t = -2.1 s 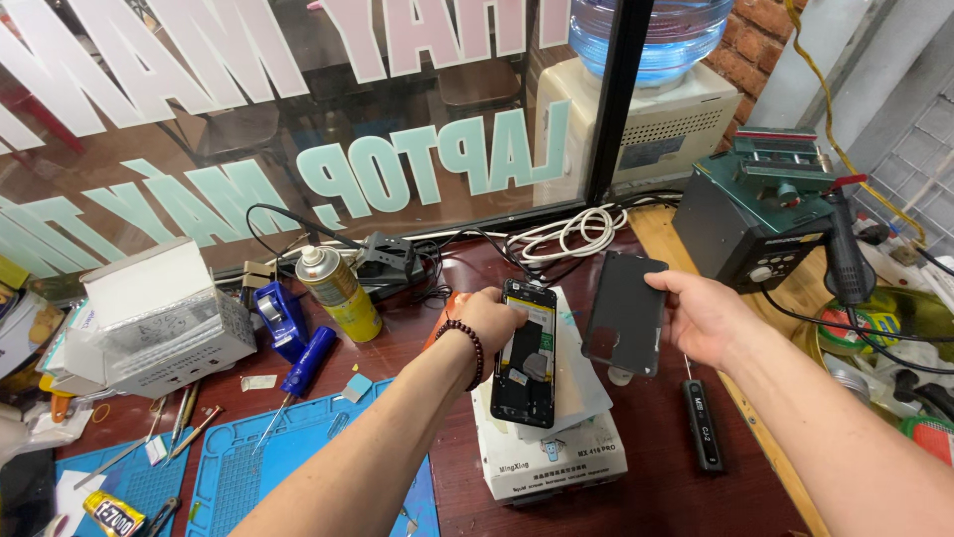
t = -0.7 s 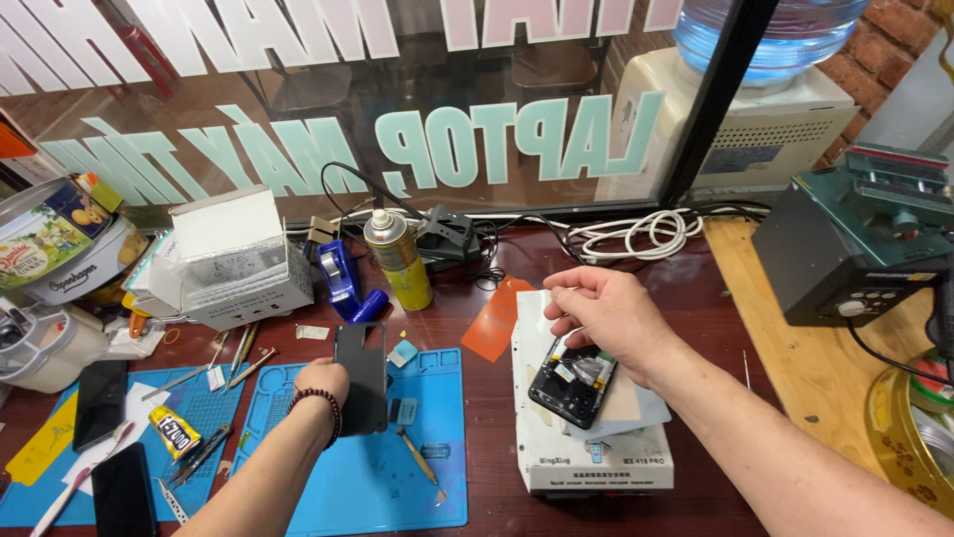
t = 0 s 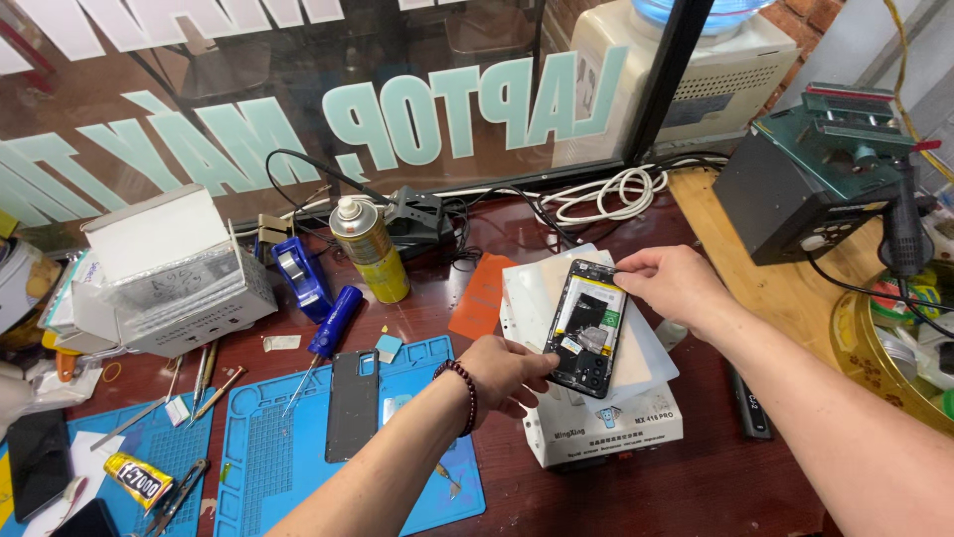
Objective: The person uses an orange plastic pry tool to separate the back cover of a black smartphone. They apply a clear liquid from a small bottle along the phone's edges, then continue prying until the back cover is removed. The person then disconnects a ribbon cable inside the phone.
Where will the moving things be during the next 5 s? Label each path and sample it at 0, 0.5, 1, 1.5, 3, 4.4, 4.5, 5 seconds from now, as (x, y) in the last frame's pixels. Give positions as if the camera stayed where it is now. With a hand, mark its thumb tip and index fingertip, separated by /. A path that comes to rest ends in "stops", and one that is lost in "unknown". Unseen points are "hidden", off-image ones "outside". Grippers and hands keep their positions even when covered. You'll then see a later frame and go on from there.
black smartphone with exposed internals: (586, 328) (577, 270) (593, 296) (591, 306) (592, 323) (601, 331) stops
pair of precision screwdrivers with red and brass caps: hidden hidden hidden hidden hidden (248, 356) (255, 357) (351, 317)
left hand: (556, 361)/(546, 376) (498, 232)/(515, 250) (558, 280)/(557, 256) (568, 285)/(565, 270) (544, 316)/(539, 308) (259, 371)/(233, 362) (262, 379)/(240, 365) (374, 325)/(359, 313)
right hand: (619, 281)/(621, 272) (649, 272)/(638, 273) (604, 282)/(598, 262) (598, 296)/(586, 290) (593, 317)/(610, 298) (393, 343)/(393, 340) (394, 346)/(394, 342) (341, 323)/(352, 296)

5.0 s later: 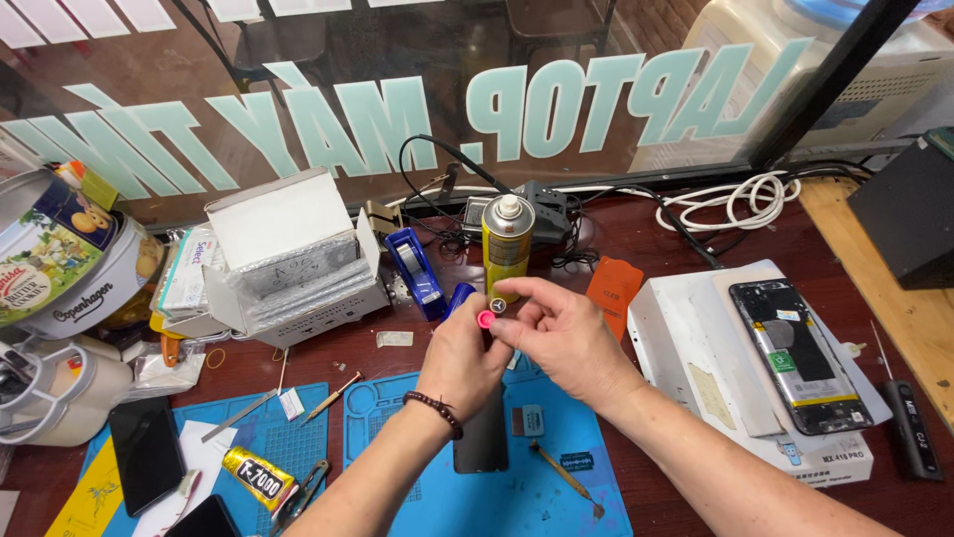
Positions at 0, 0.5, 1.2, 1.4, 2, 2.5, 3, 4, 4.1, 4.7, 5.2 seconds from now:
gold precision screwdriver: (566, 479) (566, 479) (566, 479) (566, 479) (566, 479) (566, 479) (566, 479) (566, 479) (566, 479) (566, 479) (561, 456)
pair of precision screwdrivers with red and brass caps: (490, 318) (557, 318) (343, 373) (373, 337) (561, 335) (562, 341) (562, 341) (578, 383) (543, 380) (478, 351) (386, 375)
left hand: (510, 326)/(491, 312) (562, 328)/(540, 327) (345, 380)/(338, 363) (397, 344)/(388, 339) (569, 327)/(568, 330) (574, 332)/(581, 344) (571, 344)/(576, 348) (571, 400)/(568, 402) (552, 384)/(556, 380) (490, 337)/(498, 338) (396, 380)/(390, 377)
right hand: (494, 325)/(494, 296) (551, 320)/(542, 300) (524, 358)/(513, 351) (514, 347)/(504, 337) (563, 312)/(567, 313) (564, 312)/(560, 318) (551, 330)/(550, 321) (557, 397)/(550, 367) (589, 388)/(590, 342) (587, 388)/(581, 373) (553, 448)/(561, 445)

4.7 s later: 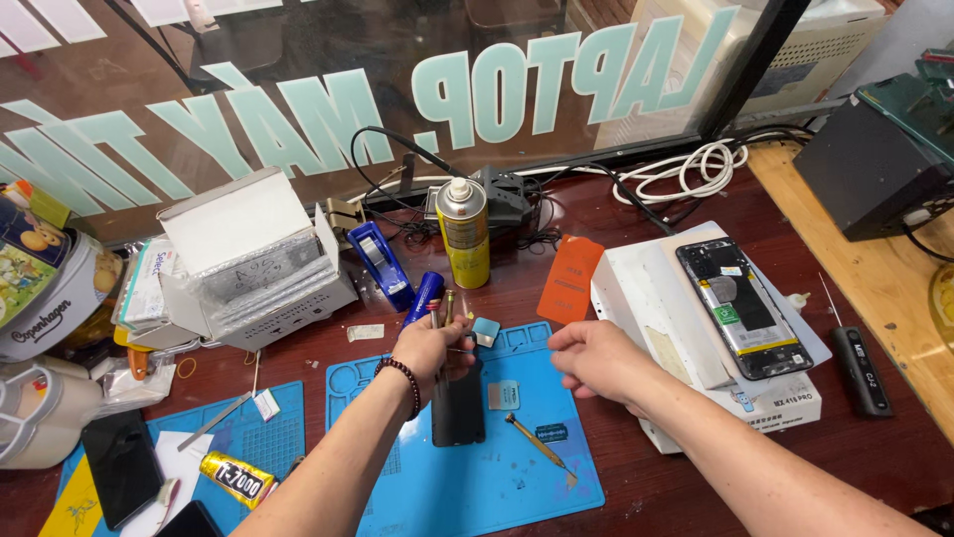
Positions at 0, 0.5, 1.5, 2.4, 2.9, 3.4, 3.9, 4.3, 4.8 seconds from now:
black smartphone with exposed internals: (742, 307) (742, 307) (719, 305) (720, 309) (714, 306) stops
gold precision screwdriver: (540, 447) (533, 428) (777, 224) (720, 216) (707, 209) hidden hidden hidden hidden
pair of precision screwdrivers with red and brass caps: (443, 331) (360, 365) (341, 384) stops
left hand: (460, 320)/(468, 320) (373, 371)/(367, 369) (654, 296)/(627, 283) (661, 300)/(632, 256) (640, 270)/(631, 252) stops
right hand: (555, 360)/(551, 347) (529, 422)/(537, 418) (731, 228)/(731, 226) (668, 223)/(676, 222) (660, 227)/(665, 197) (650, 223)/(631, 212) (652, 214)/(647, 211) (653, 210)/(646, 210) (650, 217)/(637, 209)

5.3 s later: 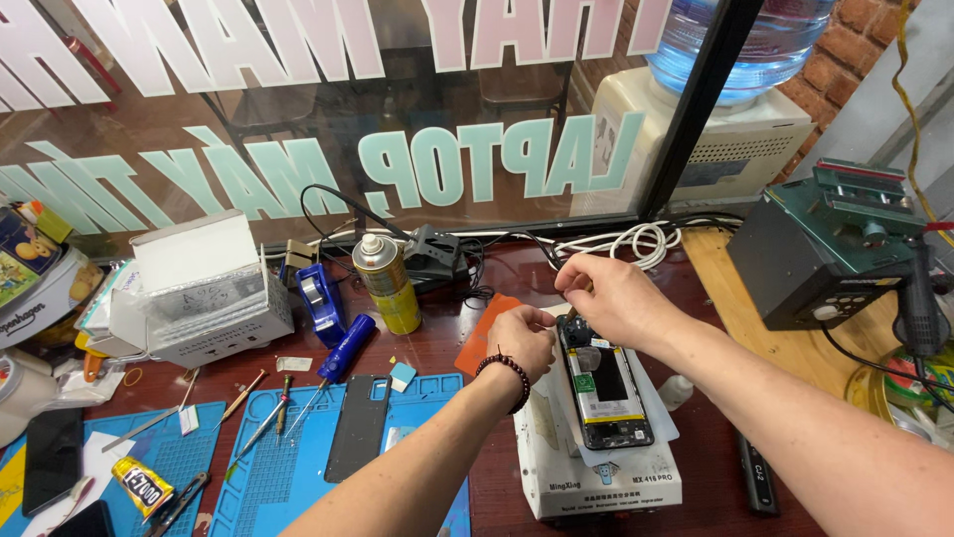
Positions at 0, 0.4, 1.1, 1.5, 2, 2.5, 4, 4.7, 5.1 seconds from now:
gold precision screwdriver: (574, 303) (581, 308) (600, 301) (627, 303) (615, 300) (610, 289) stops
left hand: (554, 329)/(557, 324) (558, 337)/(556, 327) (555, 331)/(557, 326) (563, 334)/(556, 329) (569, 334)/(557, 321) (568, 328)/(555, 322) (563, 336)/(568, 307) (567, 332)/(571, 315) (575, 323)/(578, 311)
right hand: (567, 292)/(560, 286) (572, 298)/(570, 293) (587, 297)/(588, 287) (608, 301)/(608, 290) (613, 297)/(608, 287) (607, 292)/(602, 286) (607, 289)/(604, 280) stops

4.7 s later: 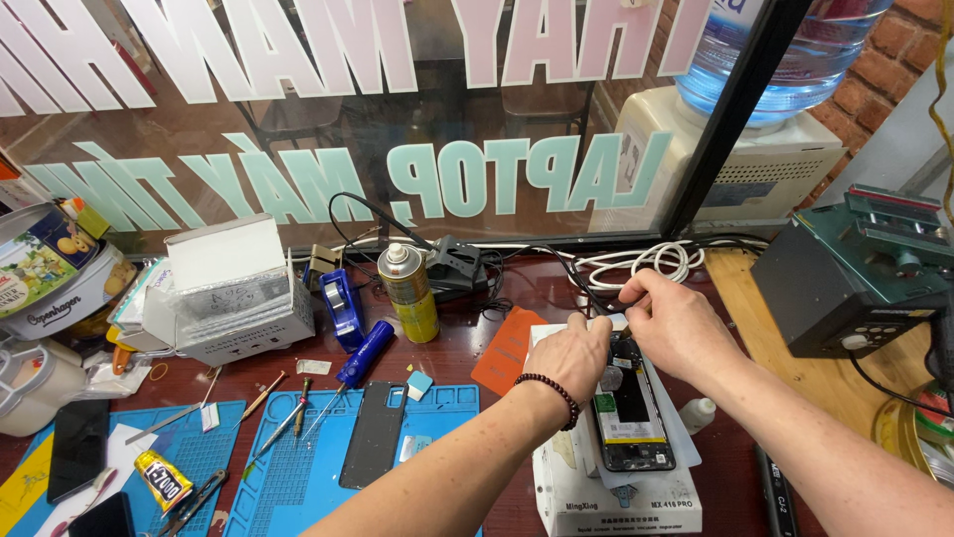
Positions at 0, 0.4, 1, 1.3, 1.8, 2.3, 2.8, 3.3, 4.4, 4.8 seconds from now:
left hand: (589, 352)/(594, 335) (598, 343)/(601, 331) (565, 322)/(566, 289) (547, 353)/(539, 330) (553, 358)/(550, 341) (566, 360)/(563, 351) (548, 346)/(547, 340) (594, 346)/(583, 312) (598, 362)/(582, 325) (598, 363)/(578, 324)
right hand: (634, 309)/(630, 300) (635, 307)/(631, 298) (633, 313)/(629, 304) (636, 312)/(633, 303) (642, 315)/(637, 306) (641, 316)/(638, 307) (636, 313)/(632, 303) (628, 304)/(631, 291) (623, 315)/(619, 298) (604, 313)/(622, 314)

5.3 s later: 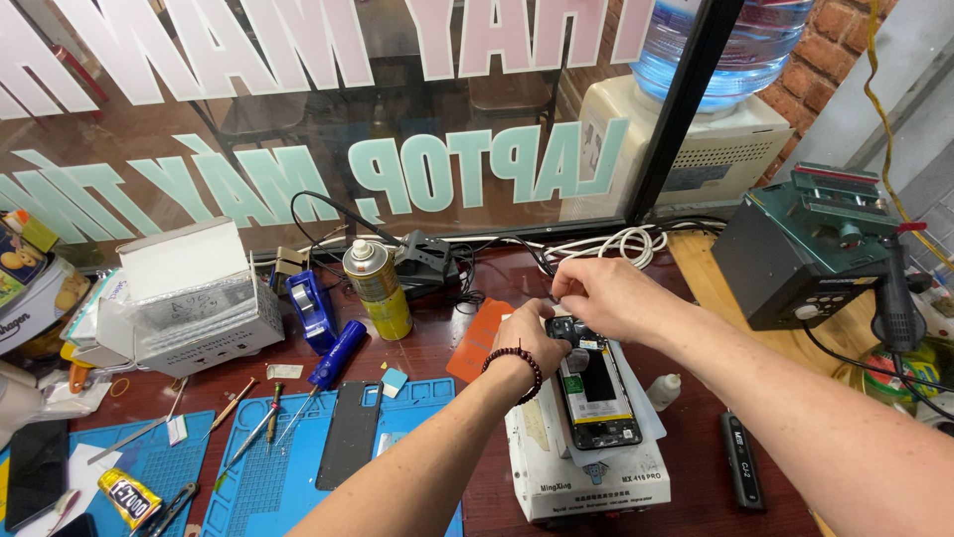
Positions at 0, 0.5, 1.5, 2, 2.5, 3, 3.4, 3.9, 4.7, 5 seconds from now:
gold precision screwdriver: hidden hidden (585, 294) (578, 296) (571, 292) (564, 289) (571, 290) (583, 287) (615, 291) (620, 291)
left hand: (570, 348)/(551, 311) (569, 351)/(549, 313) (568, 350)/(550, 315) (569, 350)/(549, 314) (568, 352)/(547, 315) (567, 351)/(548, 314) (569, 351)/(549, 314) (567, 353)/(547, 317) (565, 346)/(552, 311) (575, 325)/(572, 324)
right hand: (566, 300)/(563, 294) (579, 297)/(556, 288) (579, 287)/(574, 275) (573, 292)/(569, 280) (552, 280)/(555, 279) (563, 277)/(550, 271) (561, 278)/(550, 275) (582, 282)/(560, 273) (609, 285)/(602, 267) (618, 277)/(615, 263)

